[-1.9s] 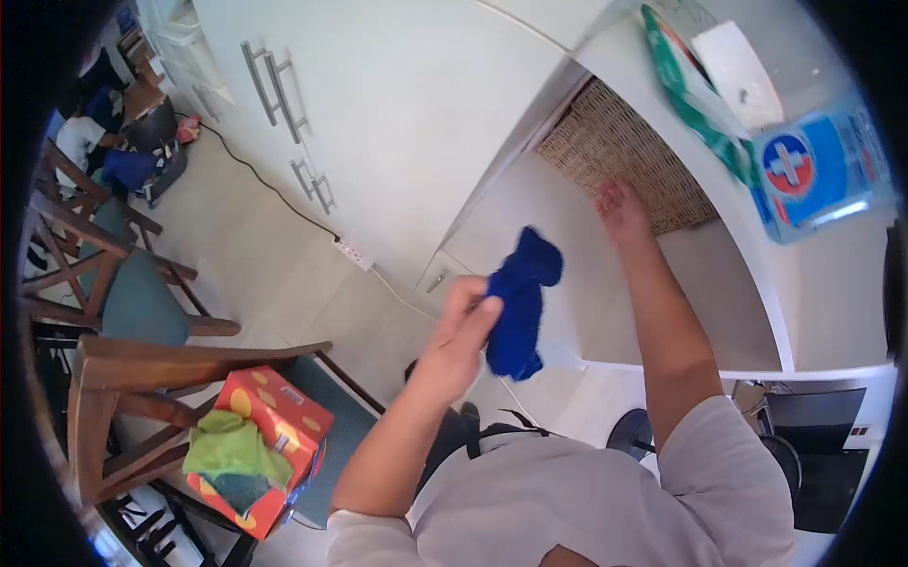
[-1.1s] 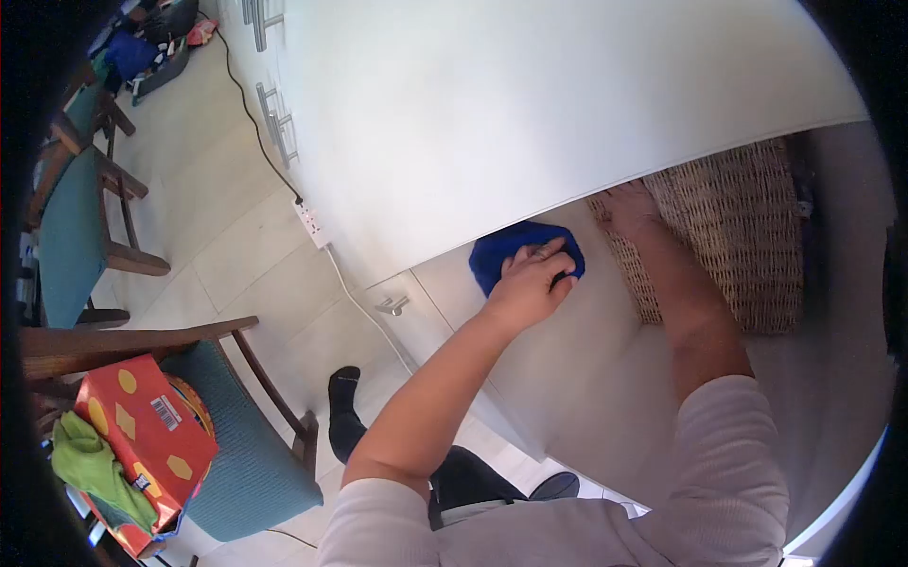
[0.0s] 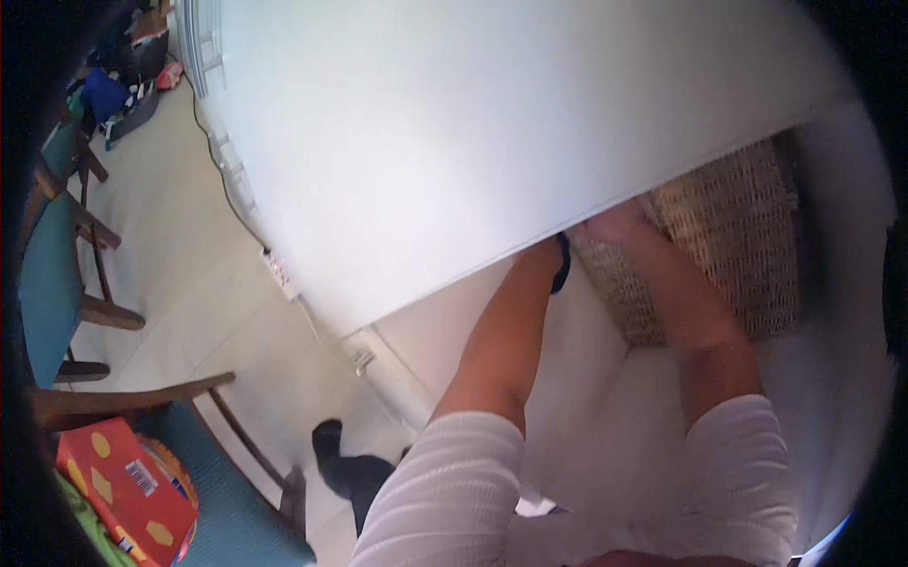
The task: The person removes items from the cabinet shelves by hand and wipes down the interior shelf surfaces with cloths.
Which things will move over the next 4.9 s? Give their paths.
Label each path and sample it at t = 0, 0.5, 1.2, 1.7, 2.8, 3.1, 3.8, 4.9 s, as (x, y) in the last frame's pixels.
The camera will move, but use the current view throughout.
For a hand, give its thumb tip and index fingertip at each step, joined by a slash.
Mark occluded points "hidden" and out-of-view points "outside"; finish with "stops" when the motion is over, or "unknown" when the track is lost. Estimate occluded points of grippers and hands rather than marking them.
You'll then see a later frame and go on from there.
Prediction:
blue cloth: (560, 261) (570, 289) (502, 264) (504, 285) hidden hidden (440, 411) (669, 365)
wicker basket: (702, 248) (692, 235) (724, 246) (876, 240) stops
left hand: (556, 240)/(551, 216) (597, 337)/(597, 304) (526, 274)/(522, 244) (547, 292)/(540, 278) (553, 392)/(554, 359) (541, 400)/(545, 367) (567, 352)/(566, 330) (713, 374)/(715, 353)
right hand: (576, 208)/(573, 181) (577, 211)/(564, 187) (564, 213)/(557, 189) (557, 308)/(543, 289) (681, 124)/(702, 104) (726, 153)/(738, 135) (397, 492)/(409, 409) (557, 528)/(545, 506)

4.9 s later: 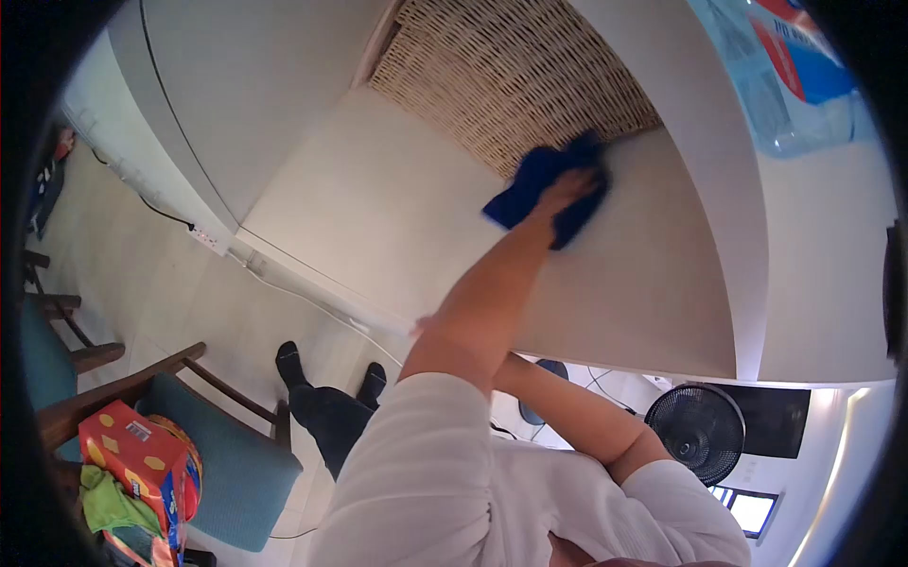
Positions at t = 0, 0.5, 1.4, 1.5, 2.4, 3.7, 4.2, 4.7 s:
blue cloth: (550, 190) (629, 189) (525, 217) (516, 240) (382, 266) (280, 210) (332, 245) (449, 234)
left hand: (602, 190)/(602, 171) (677, 199)/(672, 166) (565, 210)/(552, 194) (542, 248)/(534, 230) (445, 287)/(434, 266) (320, 205)/(303, 178) (405, 291)/(394, 258) (425, 204)/(452, 200)
right hand: (428, 353)/(413, 334) (556, 424)/(553, 397) (587, 383)/(590, 381) (586, 384)/(588, 382) (594, 368)/(591, 364) (413, 339)/(396, 309) (390, 324)/(380, 305) (492, 252)/(476, 235)

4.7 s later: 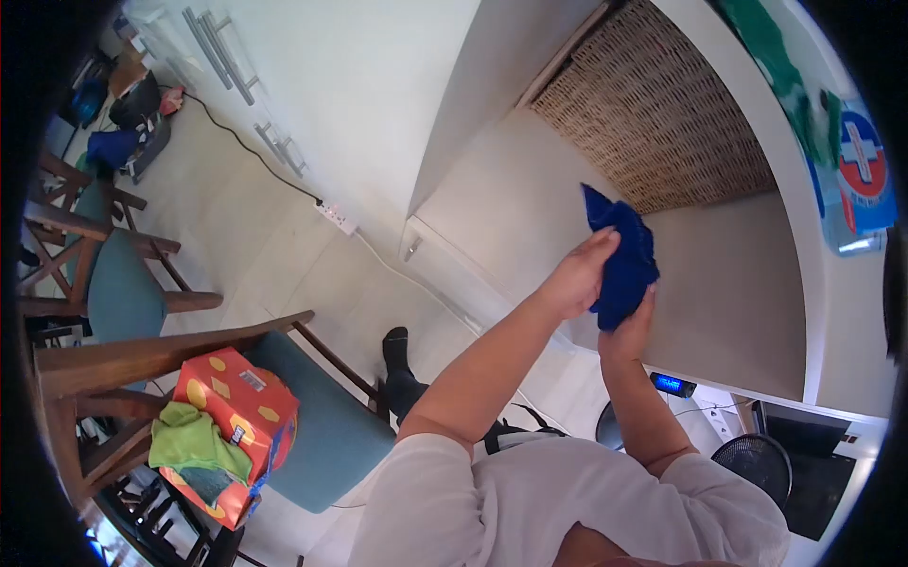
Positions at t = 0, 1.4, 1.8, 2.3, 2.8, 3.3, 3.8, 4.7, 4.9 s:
blue cloth: (621, 259) (580, 260) (512, 163) (504, 185) (545, 233) (545, 233) (545, 233) (494, 235) (561, 186)
wicker basket: (650, 116) (650, 116) (650, 116) (650, 116) (655, 109) (669, 125) (649, 100) (651, 137) (651, 137)
left hand: (610, 232)/(625, 232) (494, 210)/(479, 182) (496, 211)/(481, 183) (496, 212)/(481, 182) (495, 212)/(484, 189) (492, 210)/(480, 191) (491, 209)/(480, 191) (493, 210)/(468, 180) (494, 211)/(470, 181)
right hand: (646, 280)/(635, 263) (571, 258)/(595, 247) (497, 180)/(504, 157) (488, 210)/(495, 185) (611, 182)/(613, 182) (639, 148)/(645, 158) (653, 145)/(648, 147) (467, 191)/(464, 163) (563, 164)/(567, 143)

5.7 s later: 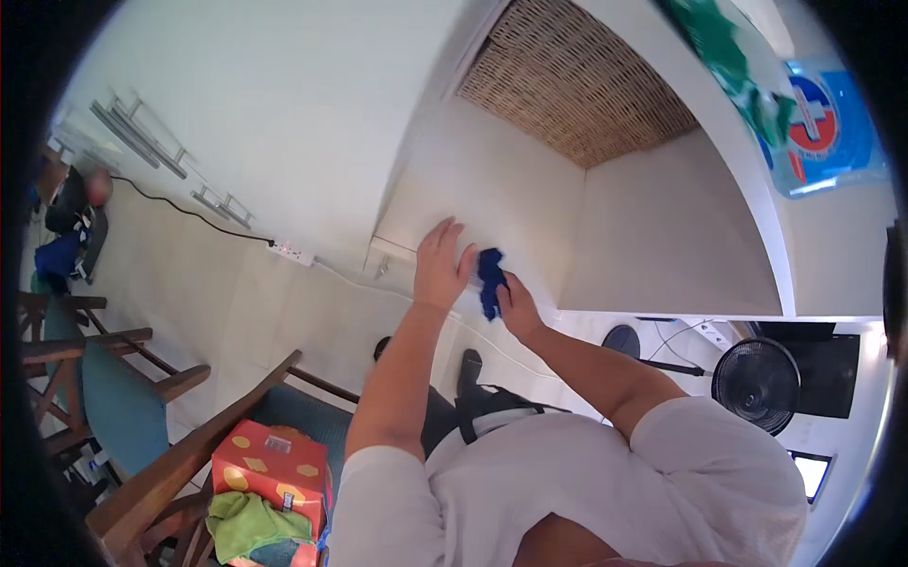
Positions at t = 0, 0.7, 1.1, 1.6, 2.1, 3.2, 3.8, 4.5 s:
blue cloth: (491, 282) (675, 271) (577, 257) (576, 236) (589, 231) (573, 263) (595, 229) (600, 226)
left hand: (473, 248)/(460, 226) (669, 299)/(673, 279) (585, 263)/(589, 252) (584, 240)/(584, 235) (592, 226)/(591, 216) (577, 264)/(579, 252) (601, 231)/(603, 220) (605, 233)/(603, 224)
right hand: (500, 287)/(502, 271) (575, 329)/(570, 307) (574, 342)/(561, 325) (570, 339)/(555, 325) (569, 335)/(553, 321) (673, 355)/(674, 328) (689, 317)/(699, 322) (698, 322)/(699, 325)

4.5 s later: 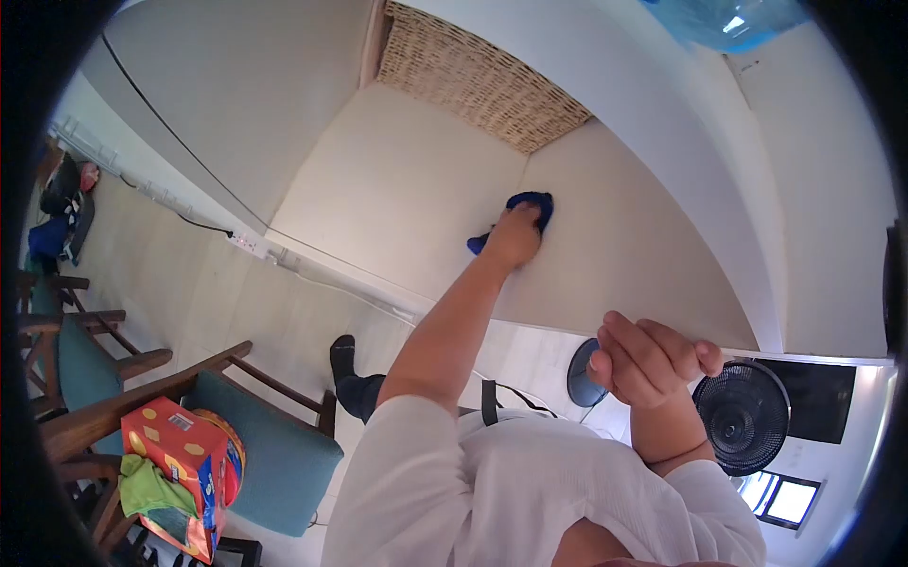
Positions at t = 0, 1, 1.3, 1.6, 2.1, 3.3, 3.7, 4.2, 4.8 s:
blue cloth: (521, 217) (454, 306) (427, 313) (428, 309) (400, 242) (546, 241) (622, 122) (624, 262) (639, 286)
left hand: (530, 227)/(532, 217) (459, 307)/(462, 302) (463, 323)/(461, 317) (463, 324)/(461, 317) (416, 242)/(410, 229) (541, 260)/(555, 253) (671, 138)/(680, 130) (610, 308)/(612, 297) (697, 260)/(689, 239)
right hand: (595, 350)/(609, 354) (599, 349)/(611, 363) (602, 352)/(611, 362) (605, 354)/(614, 356) (598, 354)/(610, 362) (605, 361)/(613, 360) (596, 355)/(610, 366) (586, 381)/(604, 374) (701, 443)/(821, 336)

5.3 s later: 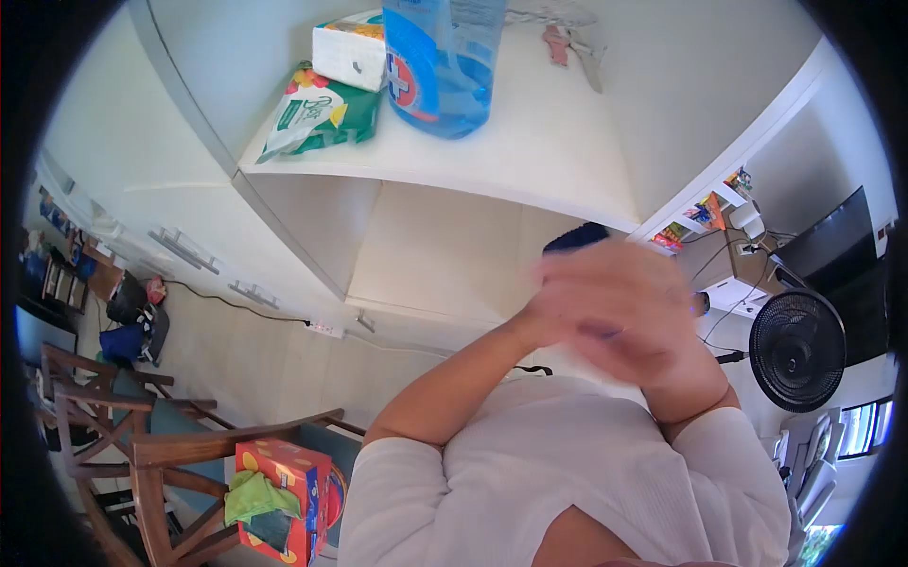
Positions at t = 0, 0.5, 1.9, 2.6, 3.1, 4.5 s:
blue cloth: (576, 240) (536, 295) (519, 283) (327, 201) (318, 273) (329, 276)
left hand: (603, 296)/(600, 254) (552, 292)/(548, 260) (538, 285)/(541, 276) (305, 285)/(296, 265) (254, 275)/(271, 255) unknown
right hand: (563, 338)/(554, 285) (609, 195)/(603, 163) (518, 321)/(508, 302) (318, 169)/(325, 137) (301, 280)/(300, 257) (327, 276)/(329, 273)

